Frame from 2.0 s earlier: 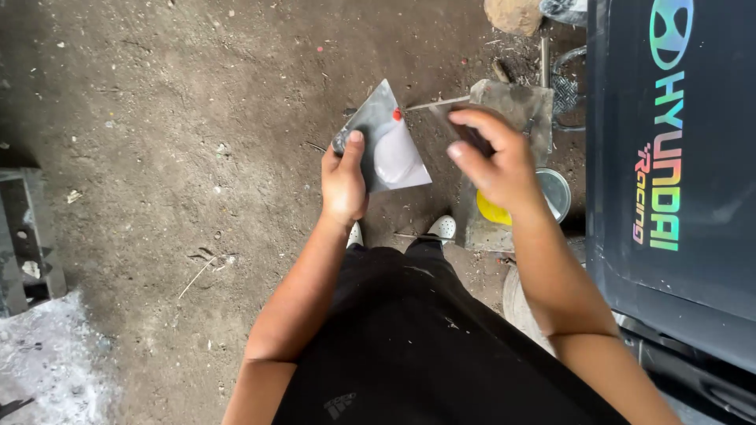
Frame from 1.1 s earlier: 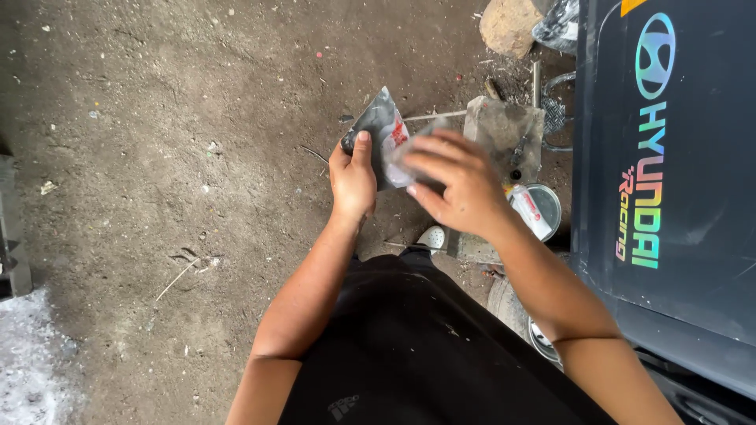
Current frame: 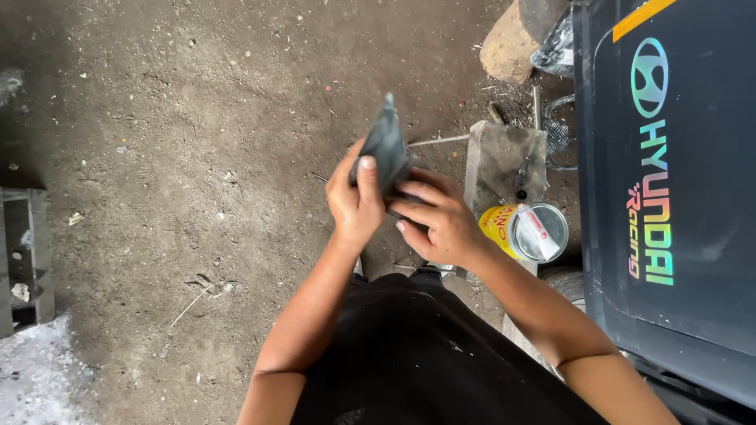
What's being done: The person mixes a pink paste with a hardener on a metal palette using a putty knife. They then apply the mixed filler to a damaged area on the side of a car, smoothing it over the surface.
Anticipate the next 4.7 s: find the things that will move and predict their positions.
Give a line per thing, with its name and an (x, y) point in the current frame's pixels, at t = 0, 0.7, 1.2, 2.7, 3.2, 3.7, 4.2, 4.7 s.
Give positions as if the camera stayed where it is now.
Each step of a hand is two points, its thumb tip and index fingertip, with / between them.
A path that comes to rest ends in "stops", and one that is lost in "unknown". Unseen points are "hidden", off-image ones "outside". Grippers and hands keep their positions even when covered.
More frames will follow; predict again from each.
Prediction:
wide triangular metal palette with pink filler: (385, 146) (372, 145) (376, 151) (387, 152) (352, 112) (365, 131) (337, 119) (344, 39)
small dark rectangular putty knife: (409, 191) (421, 166) (411, 165) (429, 148) (390, 182) (431, 143) (378, 115) (365, 15)
left hand: (364, 158)/(358, 138) (347, 137)/(353, 137) (358, 149)/(359, 146) (364, 157)/(362, 143) (347, 125)/(343, 103) (333, 123)/(342, 122) (317, 111)/(317, 106) (315, 24)/(319, 26)
right hand: (403, 222)/(391, 203) (421, 205)/(416, 176) (408, 205)/(401, 182) (419, 177)/(414, 146) (394, 206)/(384, 188) (422, 161)/(420, 132) (371, 159)/(358, 133) (368, 46)/(357, 18)

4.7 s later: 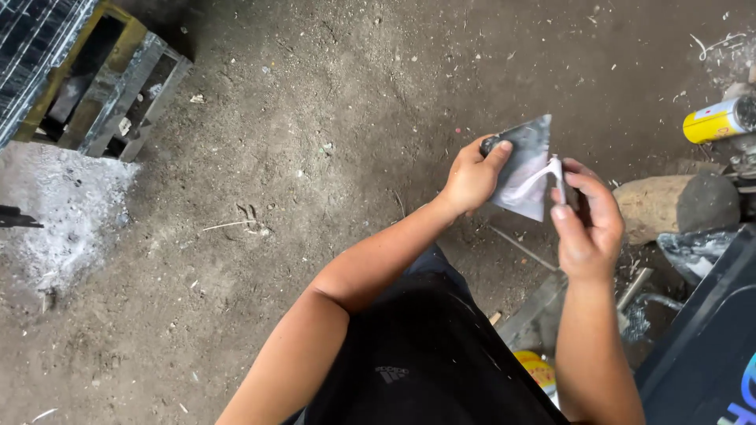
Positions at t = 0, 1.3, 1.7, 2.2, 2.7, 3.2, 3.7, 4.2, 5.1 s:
wide triangular metal palette with pink filler: (521, 165) outside outside outside outside outside outside (660, 50) (626, 20)
small dark rectangular putty knife: (563, 187) outside outside outside outside outside outside (734, 72) (664, 19)
left hand: (507, 141)/(507, 138) outside outside outside outside outside outside (669, 18)/(660, 33) outside/(631, 15)
right hand: (546, 210)/(554, 182) outside outside outside outside outside (640, 12)/outside (678, 83)/(719, 54) (601, 32)/(641, 5)

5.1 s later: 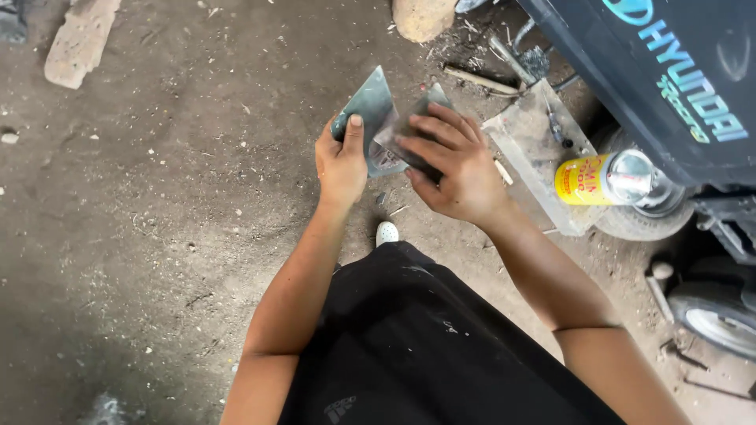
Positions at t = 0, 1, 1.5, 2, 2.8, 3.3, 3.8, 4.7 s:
wide triangular metal palette with pink filler: (371, 122) (413, 109) (388, 114) (400, 116) (404, 114) (425, 103) (402, 106) (400, 95)
small dark rectangular putty knife: (418, 128) (420, 167) (471, 133) (450, 127) (439, 133) (439, 137) (457, 136) (434, 116)
left hand: (358, 116)/(361, 109) (393, 117)/(394, 94) (363, 103)/(371, 99) (385, 107)/(379, 97) (378, 98)/(387, 97) (417, 115)/(420, 89) (373, 91)/(381, 92) (384, 100)/(382, 87)
right hand: (410, 178)/(401, 147) (414, 197)/(403, 172) (453, 165)/(451, 135) (433, 172)/(428, 139) (442, 168)/(439, 134) (431, 171)/(421, 145) (455, 160)/(446, 129) (428, 165)/(419, 131)

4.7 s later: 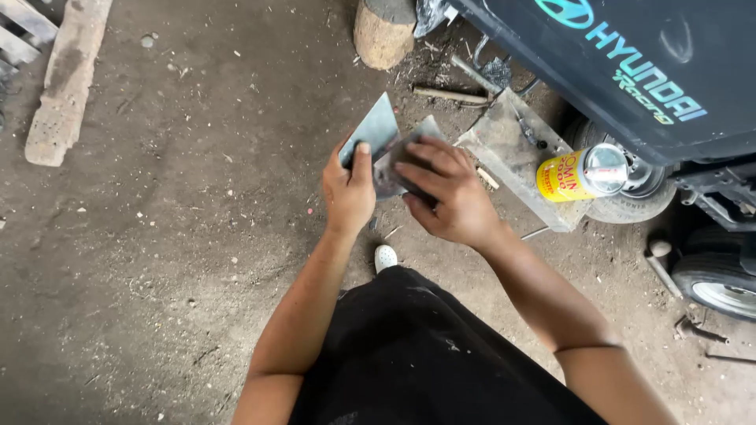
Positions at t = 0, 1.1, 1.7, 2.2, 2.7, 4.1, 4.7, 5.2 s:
wide triangular metal palette with pink filler: (374, 139) (373, 132) (365, 138) (370, 146) (368, 153) (324, 145) (320, 160) (326, 148)
small dark rectangular putty knife: (410, 157) (413, 188) (418, 171) (419, 162) (428, 178) (372, 173) (398, 191) (365, 192)
left hand: (359, 147)/(356, 135) (365, 153)/(363, 127) (351, 144)/(348, 131) (357, 148)/(357, 138) (338, 146)/(349, 141) (312, 153)/(308, 142) (293, 156)/(305, 147) (311, 163)/(305, 136)
right hand: (413, 203)/(398, 173) (421, 226)/(406, 204) (418, 212)/(404, 185) (416, 209)/(406, 180) (430, 201)/(415, 174) (381, 207)/(365, 185) (400, 207)/(381, 183) (379, 231)/(355, 214)

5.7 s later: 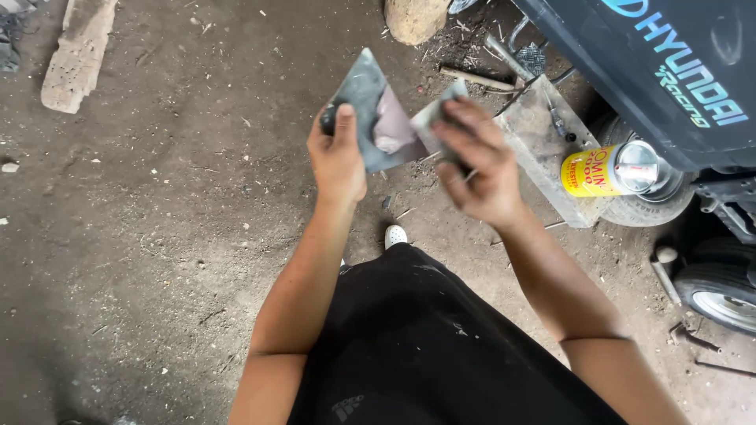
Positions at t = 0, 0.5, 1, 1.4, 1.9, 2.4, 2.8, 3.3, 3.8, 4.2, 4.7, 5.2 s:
wide triangular metal palette with pink filler: (373, 116) (368, 111) (375, 123) (389, 105) (356, 140) (264, 124) (300, 106) (330, 30) (297, 15) outside outside outside
small dark rectangular putty knife: (443, 122) (407, 129) (418, 142) (424, 116) (388, 156) (332, 174) (371, 132) (361, 76) (361, 19) outside outside outside
left hand: (344, 109)/(347, 103) (349, 116)/(349, 100) (346, 112)/(357, 106) (370, 127)/(368, 104) (319, 126)/(328, 118) (254, 136)/(244, 116) (264, 105)/(274, 99) (323, 60)/(314, 38) (255, 6)/(267, 3) outside outside outside
right hand: (437, 168)/(422, 138) (411, 180)/(397, 152) (424, 178)/(412, 146) (419, 161)/(403, 137) (404, 197)/(388, 171) (349, 203)/(326, 189) (368, 156)/(346, 133) (371, 119)/(348, 103) (362, 46)/(341, 19) outside outside outside

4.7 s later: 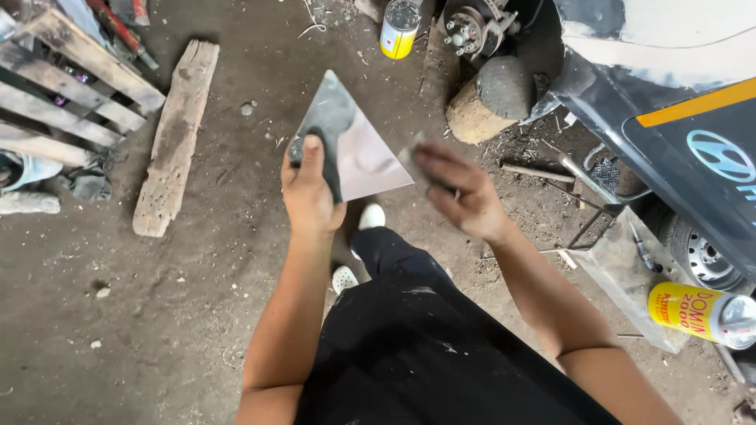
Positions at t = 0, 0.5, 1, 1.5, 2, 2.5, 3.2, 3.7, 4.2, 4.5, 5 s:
wide triangular metal palette with pink filler: (345, 142) outside outside outside outside outside outside outside outside outside outside
small dark rectangular putty knife: (428, 166) (390, 18) outside outside outside outside outside outside outside outside outside
left hand: (318, 140)/(327, 129) outside outside outside outside outside outside outside outside outside outside
right hand: (431, 193)/(419, 160) (404, 61)/(382, 38) outside outside outside outside outside outside outside outside outside

